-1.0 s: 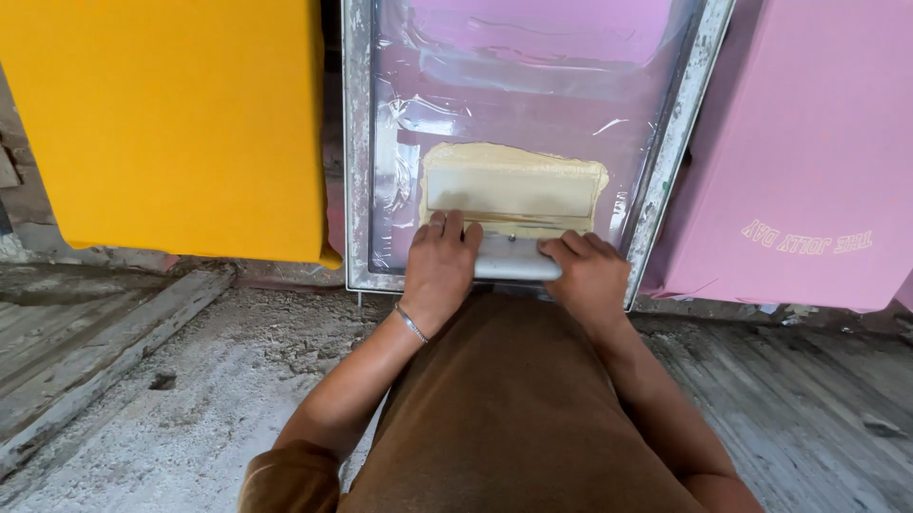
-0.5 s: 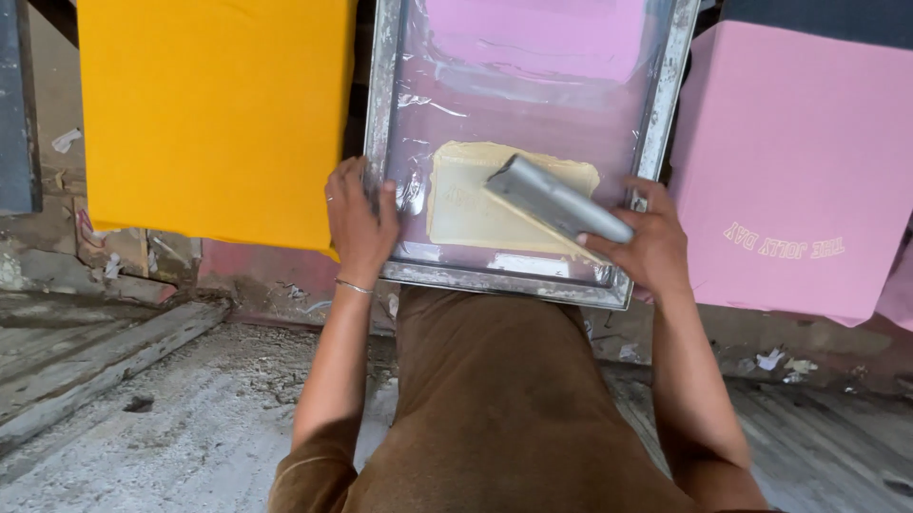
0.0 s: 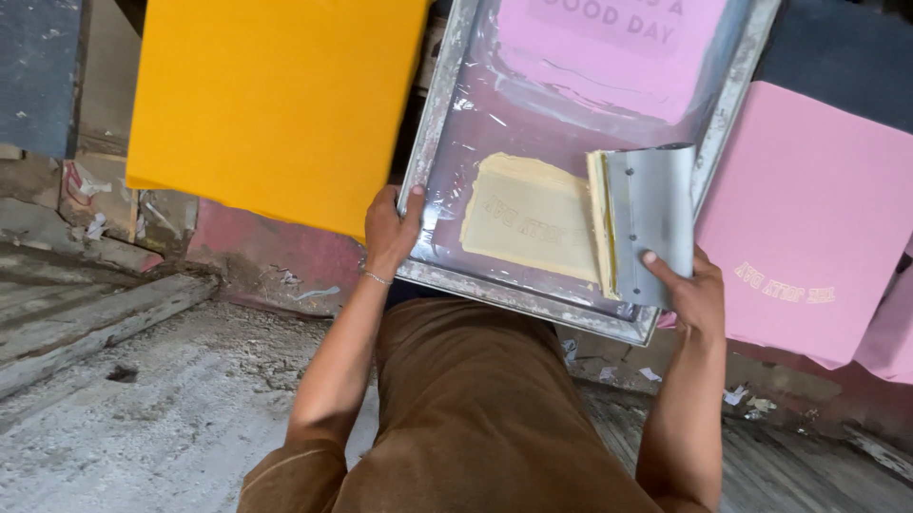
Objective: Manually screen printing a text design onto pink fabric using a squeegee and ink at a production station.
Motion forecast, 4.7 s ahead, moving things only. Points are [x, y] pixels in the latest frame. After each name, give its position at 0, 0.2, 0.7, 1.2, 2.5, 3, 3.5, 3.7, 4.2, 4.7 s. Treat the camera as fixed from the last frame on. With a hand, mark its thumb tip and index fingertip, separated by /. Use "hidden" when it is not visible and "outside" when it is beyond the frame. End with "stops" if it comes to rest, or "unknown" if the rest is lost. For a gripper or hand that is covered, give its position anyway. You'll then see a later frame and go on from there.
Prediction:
metal-framed printing screen: [562, 131] [574, 124] [476, 114] [484, 127] [444, 139] [444, 139] [444, 139] [444, 139] [444, 139] [491, 115]
aluminum-handled squeegee: [642, 225] [649, 235] [535, 213] [545, 217] [448, 306] [465, 266] [468, 278] [471, 274] [463, 290] [574, 199]
left hand: [420, 185]/[411, 200] [411, 193]/[407, 207] [327, 183]/[316, 201] [349, 198]/[338, 211] [410, 277]/[411, 278] [418, 242]/[422, 241] [419, 258]/[427, 257] [426, 246]/[430, 252] [455, 316]/[434, 264] [371, 176]/[366, 193]
right hand: [631, 255]/[653, 244] [636, 265]/[655, 258] [541, 246]/[567, 233] [543, 248]/[568, 239] [484, 321]/[482, 310] [500, 289]/[499, 268] [508, 301]/[506, 285] [510, 292]/[505, 274] [503, 318]/[504, 296] [577, 229]/[603, 220]

